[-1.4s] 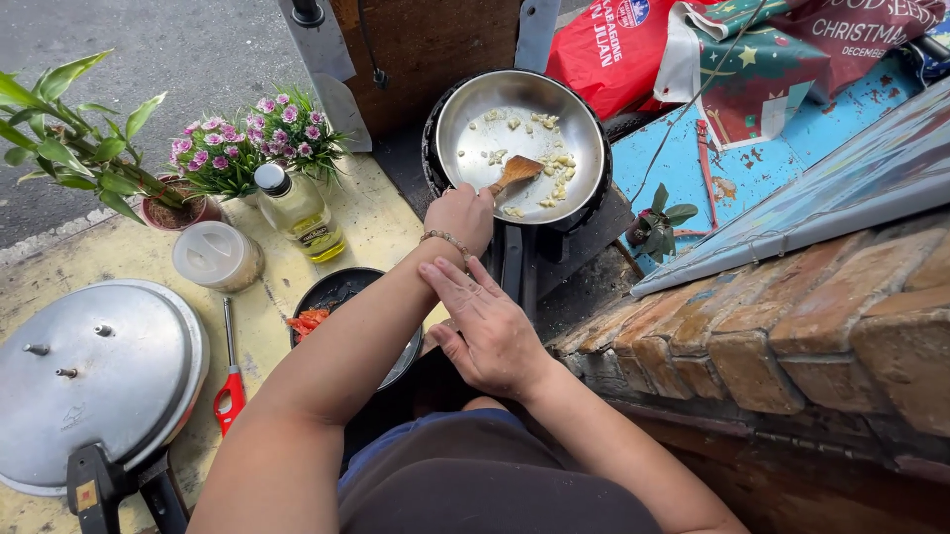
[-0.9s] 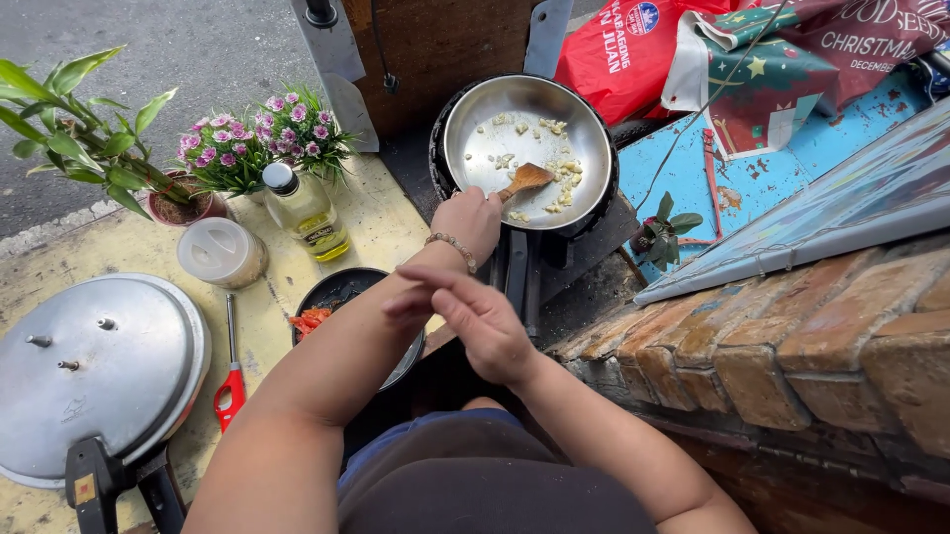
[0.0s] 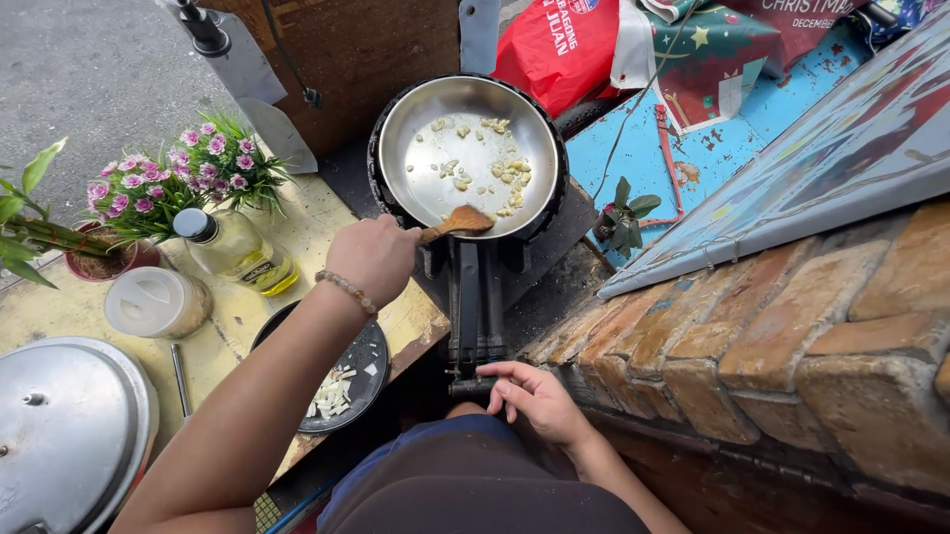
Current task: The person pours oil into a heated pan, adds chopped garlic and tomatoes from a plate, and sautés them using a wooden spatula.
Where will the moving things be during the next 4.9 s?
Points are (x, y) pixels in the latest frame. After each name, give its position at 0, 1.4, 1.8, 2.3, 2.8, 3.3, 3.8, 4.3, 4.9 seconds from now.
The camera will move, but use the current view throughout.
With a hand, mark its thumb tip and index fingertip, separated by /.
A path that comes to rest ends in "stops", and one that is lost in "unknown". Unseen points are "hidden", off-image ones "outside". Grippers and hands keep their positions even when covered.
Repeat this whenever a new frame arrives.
wooden spatula: (445, 227) (430, 189) (446, 180) (452, 144) (460, 181) (459, 182) (408, 152) (404, 134) (482, 161)
left hand: (407, 241)/(412, 248) (370, 216)/(401, 212) (394, 209)/(414, 203) (413, 186)/(427, 168) (405, 206)/(433, 200) (424, 212)/(432, 206) (374, 200)/(377, 204) (383, 186)/(384, 181) (448, 189)/(451, 180)
right hand: (497, 383)/(478, 372) (517, 357)/(504, 359) stops

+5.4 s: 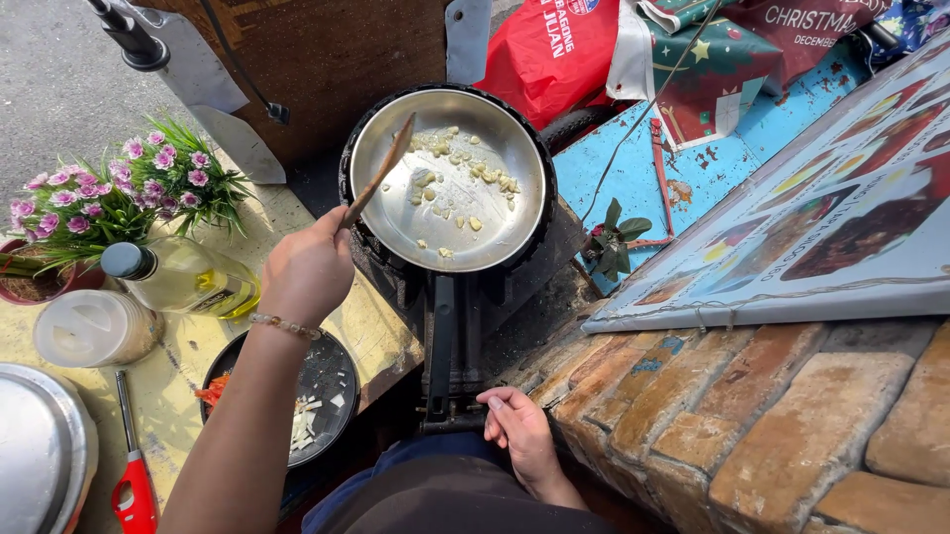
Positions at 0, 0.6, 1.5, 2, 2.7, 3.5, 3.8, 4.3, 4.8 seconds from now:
wooden spatula: (377, 177) (445, 188) (420, 166) (406, 178) (479, 200) (385, 207) (398, 236) (391, 209) (439, 162)
left hand: (341, 228)/(349, 214) (405, 220)/(412, 210) (378, 218)/(392, 209) (370, 231)/(382, 210) (438, 232)/(452, 224) (339, 264)/(350, 241) (356, 284)/(360, 269) (349, 263)/(357, 241) (393, 220)/(409, 204)

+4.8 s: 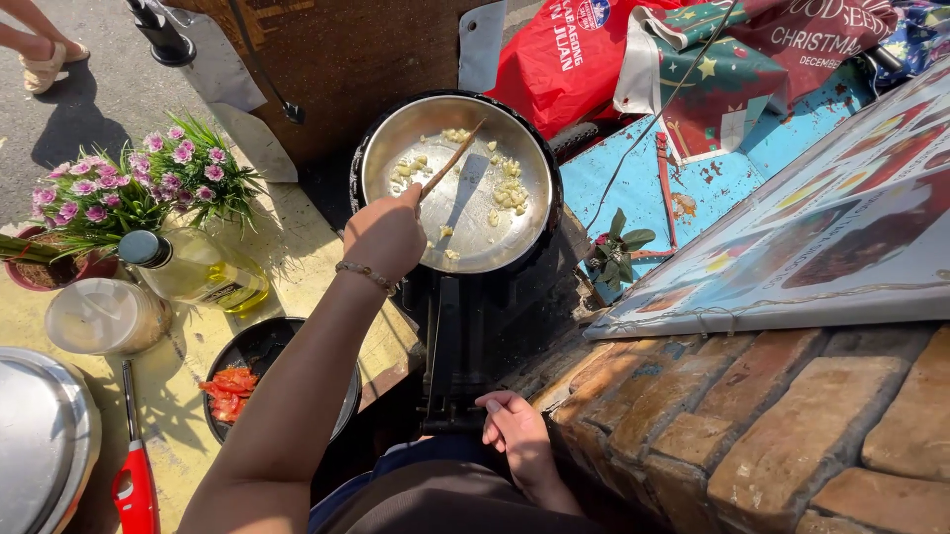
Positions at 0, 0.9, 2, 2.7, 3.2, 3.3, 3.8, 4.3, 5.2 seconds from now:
wooden spatula: (447, 166) (452, 236) (454, 227) (448, 242) (466, 235) (466, 212) (468, 195) (354, 245) (369, 221)
left hand: (399, 221)/(416, 206) (392, 273)/(429, 246) (407, 271)/(434, 238) (385, 278)/(424, 256) (400, 278)/(445, 243) (404, 256)/(444, 221) (421, 242)/(451, 202) (282, 283)/(337, 266) (309, 258)/(344, 253)

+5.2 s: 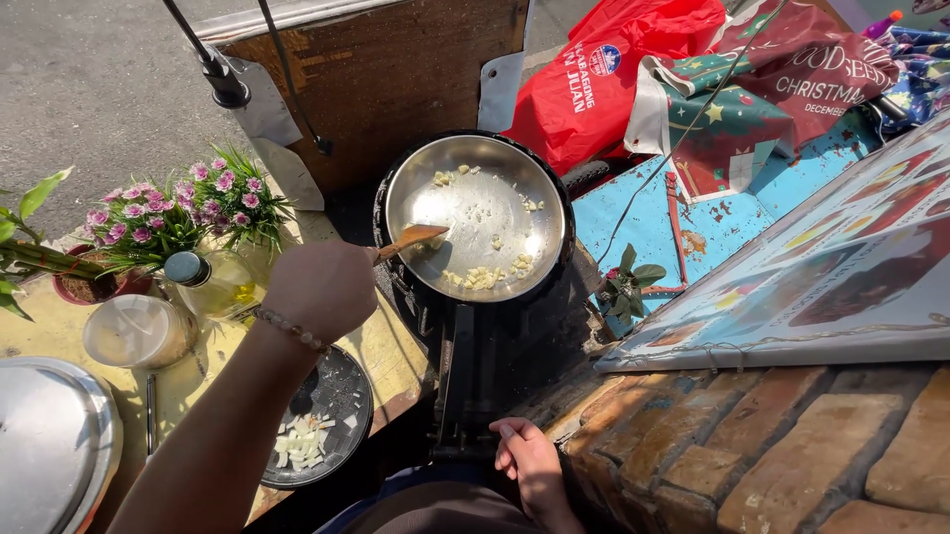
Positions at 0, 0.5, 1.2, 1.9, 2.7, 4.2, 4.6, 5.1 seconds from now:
wooden spatula: (396, 248) (427, 205) (481, 264) (455, 259) (465, 213) (489, 272) (494, 258) (509, 251)
left hand: (340, 280)/(371, 277) (373, 250)/(409, 214) (419, 293)/(462, 269) (415, 291)/(431, 272) (423, 266)/(447, 228) (448, 302)/(459, 292) (454, 291)/(459, 278) (476, 281)/(486, 279)

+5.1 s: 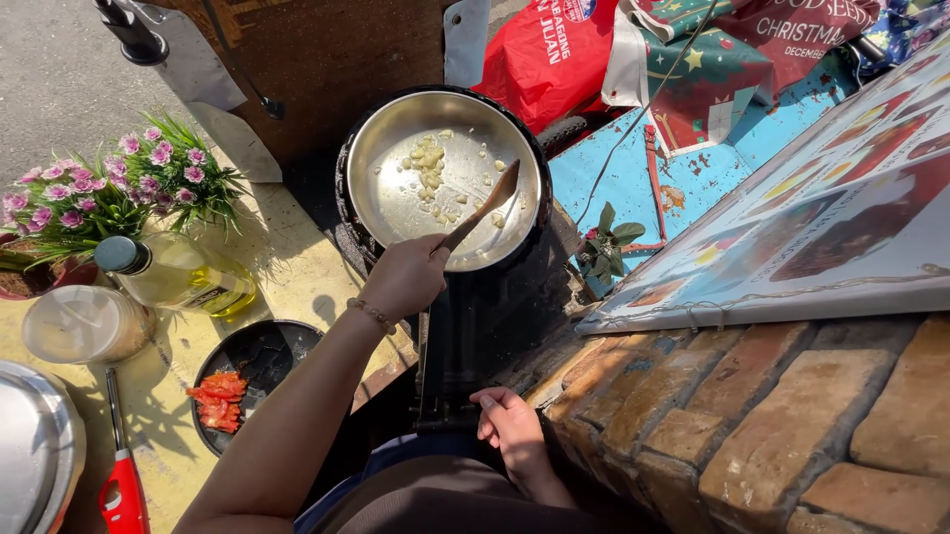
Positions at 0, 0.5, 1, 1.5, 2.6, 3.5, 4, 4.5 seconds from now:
wooden spatula: (478, 215) (483, 235) (465, 254) (397, 190) (449, 177) (363, 192) (466, 251) (378, 179)
left hand: (444, 249)/(456, 247) (449, 278)/(453, 261) (425, 291)/(436, 284) (368, 242)/(373, 226) (417, 224)/(426, 207) (341, 262)/(336, 233) (421, 293)/(436, 275) (348, 234)/(360, 218)

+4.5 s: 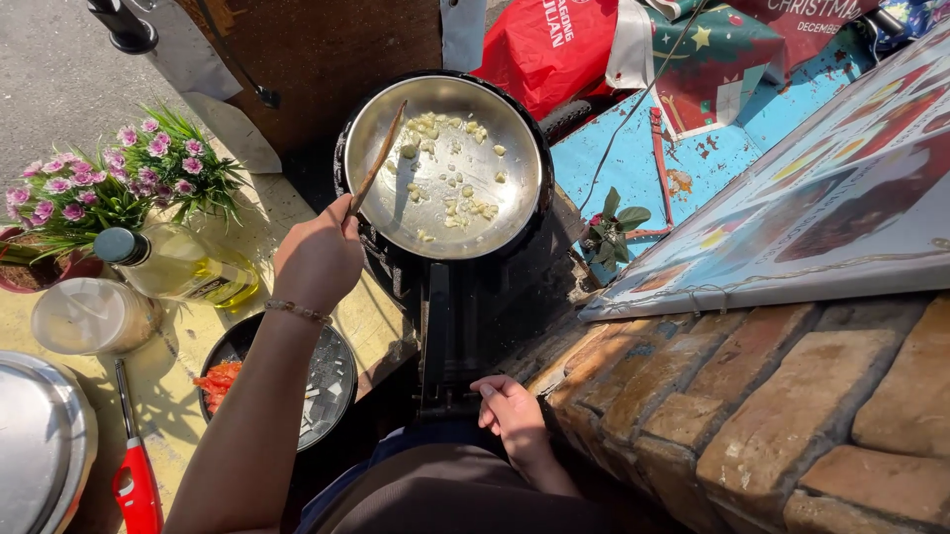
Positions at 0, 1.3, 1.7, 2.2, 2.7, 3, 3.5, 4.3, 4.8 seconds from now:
wooden spatula: (376, 166) (463, 211) (387, 168) (466, 169) (389, 178) (402, 207) (426, 161) (420, 206) (412, 209)
left hand: (346, 222)/(358, 206) (423, 249)/(433, 233) (360, 216)/(377, 201) (432, 206)/(439, 189) (353, 230)/(361, 209) (366, 261)/(371, 237) (387, 219)/(405, 201) (361, 247)/(398, 219) (360, 246)/(390, 223)

